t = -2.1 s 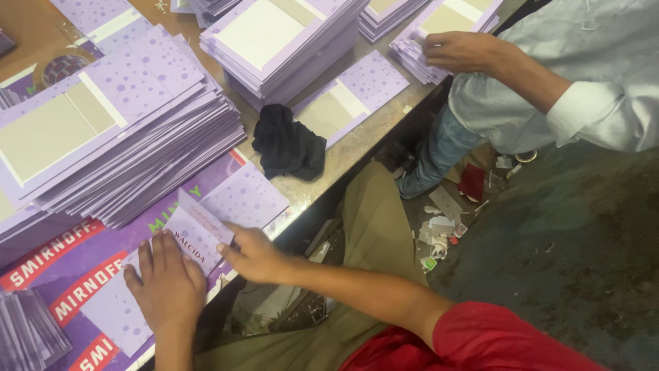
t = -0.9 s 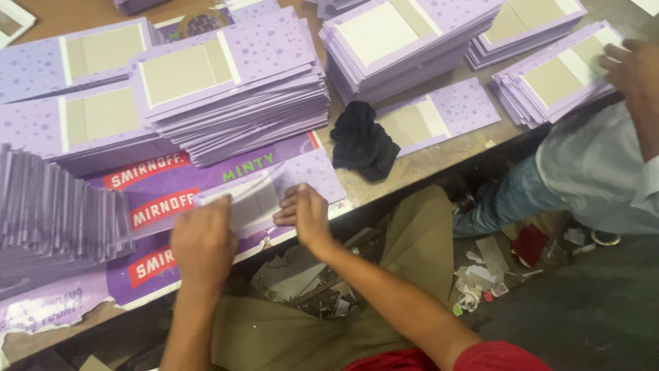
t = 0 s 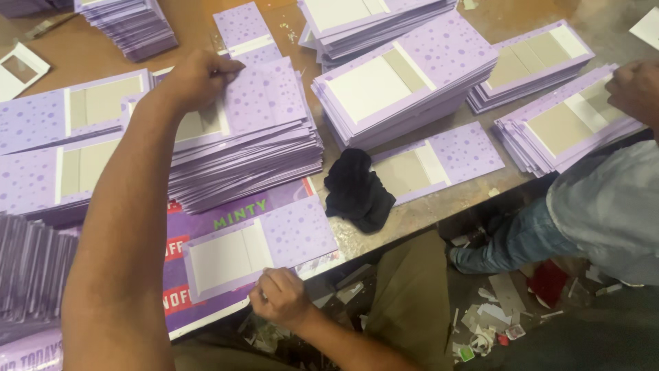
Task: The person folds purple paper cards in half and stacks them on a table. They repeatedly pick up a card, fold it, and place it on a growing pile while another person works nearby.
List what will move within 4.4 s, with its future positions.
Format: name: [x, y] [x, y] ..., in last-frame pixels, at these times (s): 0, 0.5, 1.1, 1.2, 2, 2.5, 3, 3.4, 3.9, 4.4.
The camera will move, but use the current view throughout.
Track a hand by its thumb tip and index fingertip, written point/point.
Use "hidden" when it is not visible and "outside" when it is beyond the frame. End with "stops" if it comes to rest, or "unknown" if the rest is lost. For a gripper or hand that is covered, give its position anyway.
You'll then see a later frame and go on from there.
purple dotted card with white panel: [261, 247] [261, 247] [238, 256] [239, 258] [230, 260] [239, 254] stops
left hand: [228, 75]/[241, 64] [239, 163]/[243, 144] [284, 269]/[264, 209] [284, 269]/[266, 210] [286, 268]/[275, 218] stops
right hand: [264, 281]/[264, 285] [257, 280]/[262, 280] [307, 234]/[324, 212] [310, 233]/[327, 213] [295, 228]/[302, 210] [317, 220]/[326, 206] [291, 198]/[307, 189] [298, 226]/[303, 188] [293, 213]/[306, 178] [305, 232]/[319, 204]

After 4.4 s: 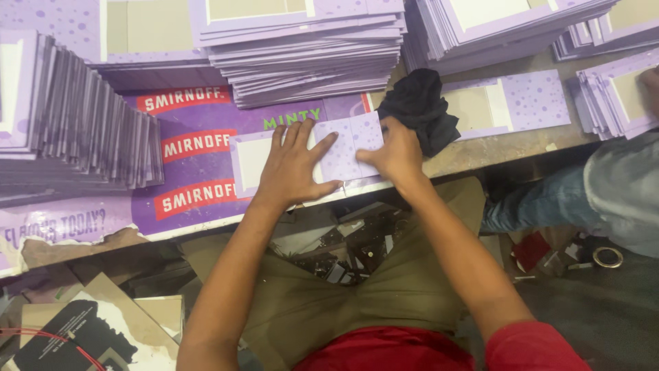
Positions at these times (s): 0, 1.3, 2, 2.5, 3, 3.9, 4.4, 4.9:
left hand: [340, 185]/[334, 133] [339, 185]/[332, 133] [338, 185]/[331, 132] [338, 187]/[330, 135] [328, 158]/[314, 126] [315, 149]/[310, 124] [311, 150]/[303, 125] [311, 145]/[303, 122]
right hand: [359, 155]/[377, 129] [365, 169]/[378, 140] [358, 162]/[375, 137] [368, 166]/[373, 149] [368, 154]/[362, 142] [346, 163]/[355, 139] [347, 164]/[356, 143] [325, 143]/[326, 131]

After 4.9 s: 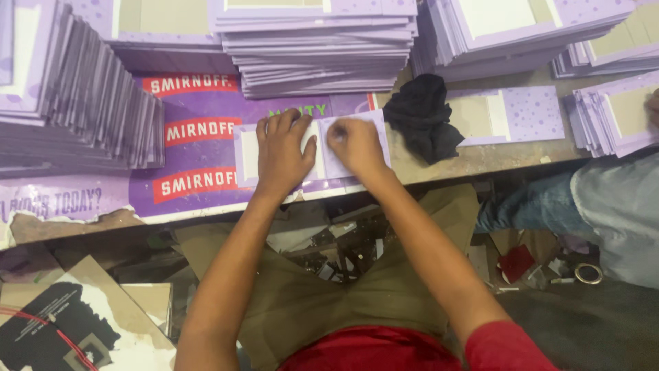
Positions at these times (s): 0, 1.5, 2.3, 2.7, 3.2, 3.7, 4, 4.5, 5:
right hand: [328, 140]/[330, 129] [324, 117]/[330, 118] [321, 124]/[332, 121] [321, 147]/[336, 146] [322, 175]/[339, 173] [329, 179]/[342, 175] [329, 169]/[340, 169] [318, 115]/[333, 115] [356, 141]/[389, 110]

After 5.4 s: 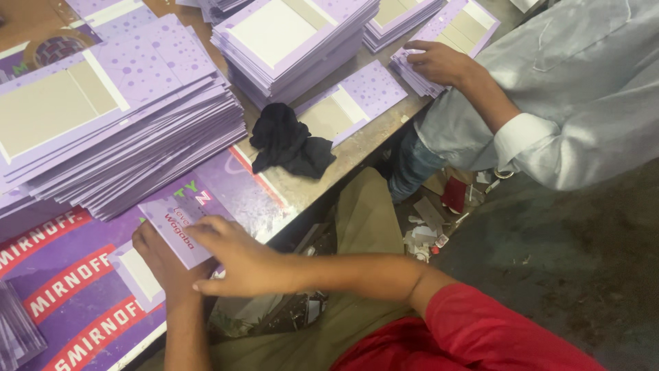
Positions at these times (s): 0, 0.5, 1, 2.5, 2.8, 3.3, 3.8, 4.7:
purple dotted card with white panel: [183, 239] [188, 236] [209, 217] [176, 240] [207, 224] [213, 214] [214, 220] [222, 214]
left hand: [206, 231]/[179, 215] [195, 220]/[184, 220] [181, 234]/[170, 231] [211, 232]/[205, 230] [200, 227]/[185, 207] [200, 226]/[187, 208] [228, 248]/[213, 227] [240, 244]/[213, 223]
right hand: [202, 291]/[187, 230] [222, 228]/[217, 217] [243, 211]/[239, 199] [224, 266]/[204, 228] [229, 231]/[226, 207] [245, 211]/[239, 202] [236, 226]/[227, 214] [270, 206]/[284, 172]

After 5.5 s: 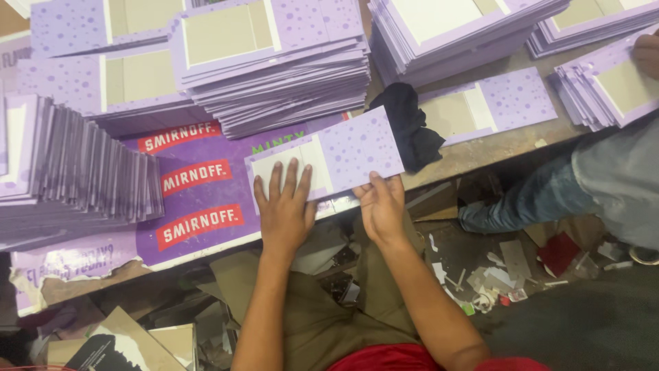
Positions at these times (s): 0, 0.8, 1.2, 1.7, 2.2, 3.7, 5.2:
purple dotted card with white panel: [324, 161] [262, 23] [262, 27] [259, 28] [259, 18] stops
bundle of purple cards: [468, 10] [468, 10] [468, 10] [468, 10] [468, 10] [432, 10] [436, 6]
left hand: [313, 202]/[307, 169] [258, 70]/[250, 29] [257, 69]/[248, 32] [251, 69]/[244, 40] [258, 62]/[248, 25] [329, 35]/[345, 47] [336, 26]/[351, 24]
right hand: [373, 175]/[376, 153] [279, 252]/[279, 239] [285, 257]/[281, 244] [294, 249]/[293, 239] [327, 266]/[326, 252] outside/[513, 4] outside/[500, 4]

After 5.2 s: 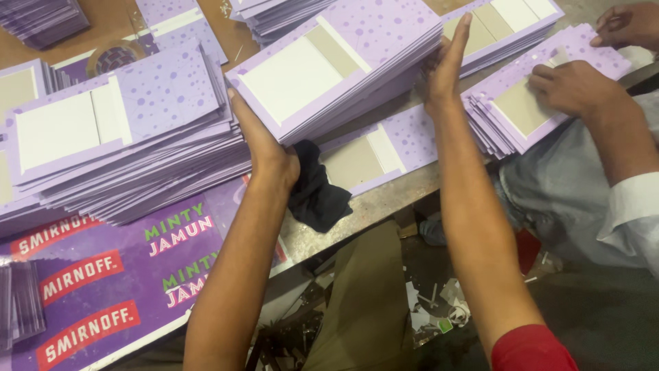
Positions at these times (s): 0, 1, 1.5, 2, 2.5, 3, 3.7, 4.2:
bundle of purple cards: [335, 60] [349, 52] [357, 66] [387, 98] [433, 188] [436, 181] [414, 142] [417, 127]
black cloth: [317, 190] [317, 190] [317, 190] [317, 190] [317, 190] [308, 179] [282, 264] [218, 272]
left hand: [230, 95]/[256, 81] [256, 50]/[269, 51] [282, 87]/[288, 78] [312, 151]/[273, 120] [302, 207]/[305, 174] [310, 198]/[296, 162] [275, 270]/[271, 246] [215, 276]/[196, 254]
right hand: [470, 17]/[413, 37] [452, 36]/[436, 35] [425, 76]/[415, 79] [436, 112]/[415, 89] [489, 117]/[492, 101] [528, 82]/[510, 79] [449, 148]/[434, 126] [445, 134]/[429, 125]

